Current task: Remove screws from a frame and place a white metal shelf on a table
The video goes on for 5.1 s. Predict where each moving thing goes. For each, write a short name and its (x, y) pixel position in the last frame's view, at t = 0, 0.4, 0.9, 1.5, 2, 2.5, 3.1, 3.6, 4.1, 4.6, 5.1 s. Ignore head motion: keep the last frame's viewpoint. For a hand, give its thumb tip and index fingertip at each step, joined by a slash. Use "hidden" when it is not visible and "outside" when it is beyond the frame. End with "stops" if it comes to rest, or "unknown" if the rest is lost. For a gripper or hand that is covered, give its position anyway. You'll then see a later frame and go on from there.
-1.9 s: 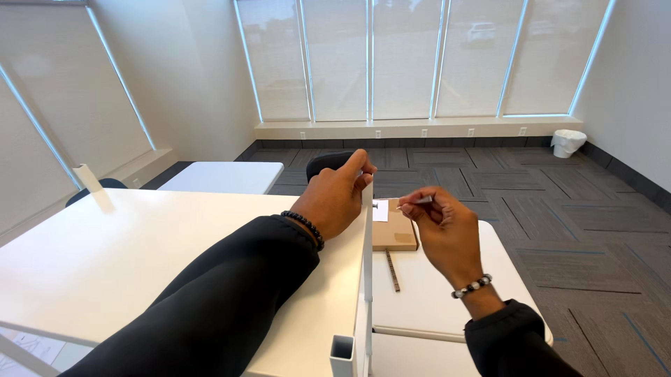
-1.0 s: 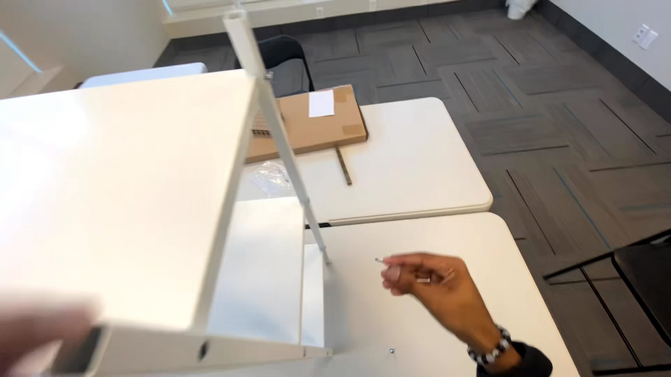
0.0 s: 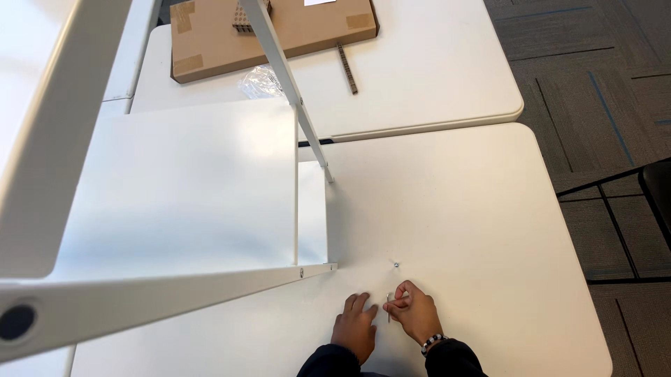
silver Allen key: (389, 308) (382, 305) hidden hidden hidden hidden hidden (384, 310) (384, 310) (384, 309) (360, 348)
silver screw: hidden hidden hidden hidden hidden outside (384, 172) (409, 281) (406, 275) stops
left hand: (372, 328)/(377, 311) (368, 332)/(376, 307) (374, 299)/(376, 281) unknown

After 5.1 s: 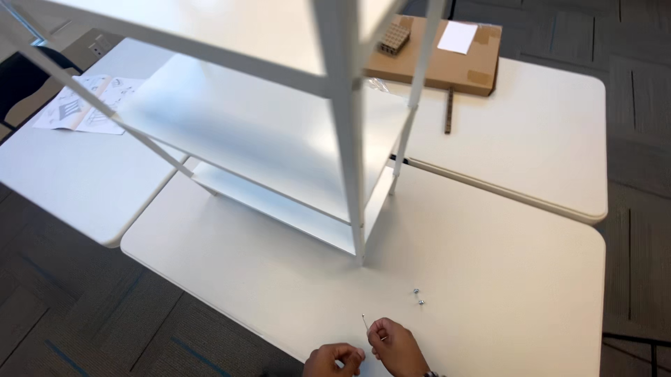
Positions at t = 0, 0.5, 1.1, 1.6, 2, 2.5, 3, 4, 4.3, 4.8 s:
silver Allen key: (366, 324) (180, 340) (7, 302) outside outside outside outside outside outside outside
left hand: (362, 350)/(363, 361) (230, 325)/(242, 317) (88, 277)/(109, 276) (38, 150)/(55, 152) outside/(21, 54) outside outside outside/(0, 13) outside/(18, 10) outside/(7, 1)
right hand: (371, 334)/(371, 339) (259, 337)/(262, 336) (133, 296)/(138, 302) (45, 103)/(67, 96) (8, 18)/(29, 13) outside outside outside/(10, 5) outside/(13, 7) outside/(4, 5)

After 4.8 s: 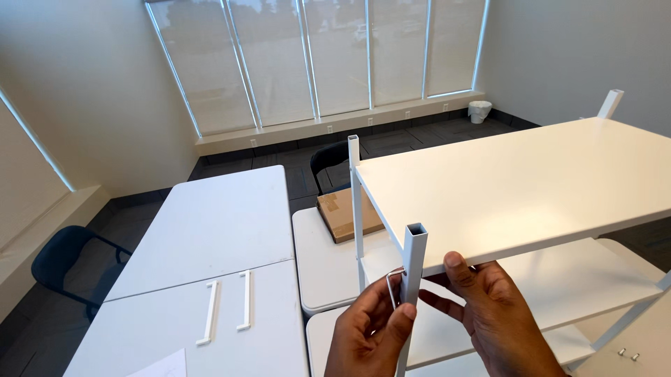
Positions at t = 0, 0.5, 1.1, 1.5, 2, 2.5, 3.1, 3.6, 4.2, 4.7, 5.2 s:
silver Allen key: (391, 291) (390, 295) (403, 310) (407, 316) (383, 269) (383, 274) (378, 276) (379, 284) (379, 283) (390, 315) (388, 279)
left hand: (411, 303)/(404, 271) (411, 317)/(377, 262) (414, 312)/(403, 289) (411, 303)/(406, 288) (377, 257)/(386, 259) (376, 262)/(393, 247) (357, 260)/(387, 265) (355, 272)/(388, 283) (371, 281)/(385, 279) (371, 295)/(396, 303) (393, 293)/(399, 276)
right hand: (453, 250)/(432, 271) (450, 252)/(428, 270) (452, 249)/(447, 270) (451, 249)/(432, 269) (450, 258)/(451, 279) (449, 258)/(444, 274) (448, 258)/(446, 276) (448, 259)/(446, 277) (449, 258)/(446, 276) (448, 259)/(437, 274) (445, 260)/(431, 268)

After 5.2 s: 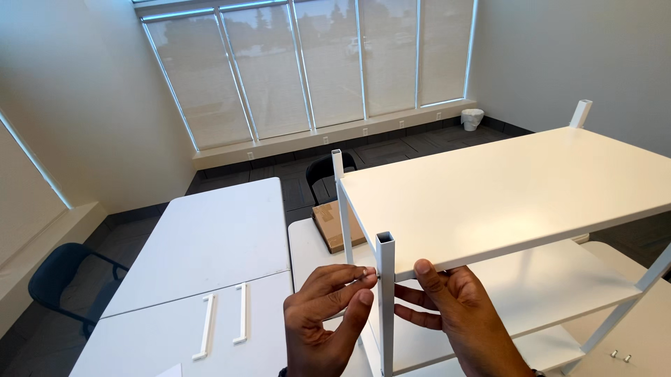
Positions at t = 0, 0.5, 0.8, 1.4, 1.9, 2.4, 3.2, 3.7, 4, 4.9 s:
silver Allen key: (364, 279) (359, 284) (363, 308) (366, 307) (357, 283) (350, 252) (341, 266) (331, 298) (342, 312) outside
silver screw: (377, 275) (374, 277) (375, 277) (375, 278) (373, 279) (371, 280) (367, 280) (366, 316) (384, 331) outside
left hand: (369, 291)/(374, 275) (366, 286)/(372, 284) (364, 288)/(381, 301) (355, 308)/(363, 283) (347, 262)/(358, 266) (356, 283)/(365, 259) (362, 285)/(363, 278) (358, 321)/(358, 314) (374, 340)/(375, 329) outside
right hand: (419, 260)/(409, 268) (420, 260)/(409, 276) (420, 260)/(413, 275) (420, 260)/(410, 271) (418, 261)/(415, 274) (417, 262)/(404, 271) (421, 275)/(411, 281) (419, 292)/(419, 305) (386, 334)/(375, 324) outside

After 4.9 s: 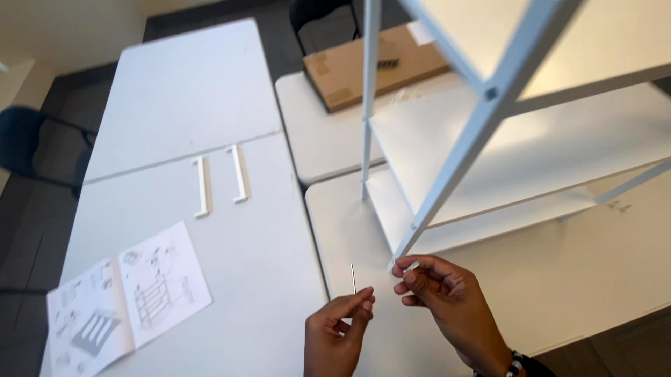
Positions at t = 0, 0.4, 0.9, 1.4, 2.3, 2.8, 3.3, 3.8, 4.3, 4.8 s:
silver Allen key: (353, 281) (295, 303) (255, 316) (239, 262) (243, 259) (249, 255) (277, 203) (373, 164) (470, 129) (396, 10)
silver screw: (412, 267) (351, 265) (290, 259) (252, 242) (231, 210) stops
left hand: (369, 304)/(374, 290) (289, 313)/(292, 303) (242, 318)/(246, 320) (234, 267)/(235, 271) (238, 265)/(236, 267) (242, 263)/(243, 265) (269, 222)/(276, 212) (379, 186)/(383, 173) (469, 144)/(471, 129) (399, 4)/outside
right hand: (408, 274)/(396, 266) (349, 269)/(341, 268) (286, 263)/(288, 266) (252, 247)/(253, 243) (232, 213)/(234, 211) (255, 248)/(252, 246) (291, 218)/(294, 209) (458, 171)/(463, 151) (591, 175)/(553, 178) outside

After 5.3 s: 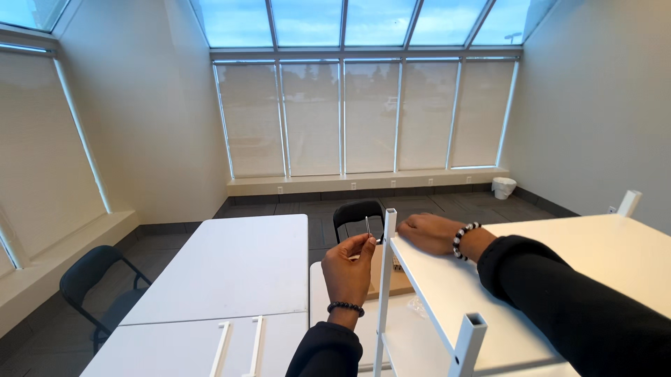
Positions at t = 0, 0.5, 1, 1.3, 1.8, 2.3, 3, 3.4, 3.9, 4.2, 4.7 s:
silver Allen key: (368, 228) (377, 225) (377, 225) (382, 230) (383, 226) (383, 223) (379, 234) (377, 236) (374, 237) (373, 238) (374, 244)
left hand: (375, 242)/(370, 236) (380, 238)/(377, 231) (383, 222)/(382, 232) (377, 212)/(384, 221) (374, 211)/(382, 229) (381, 234)/(388, 227) (379, 238)/(387, 235) (379, 223)/(380, 214) (374, 215)/(391, 225) (367, 230)/(371, 222) (379, 250)/(378, 265)

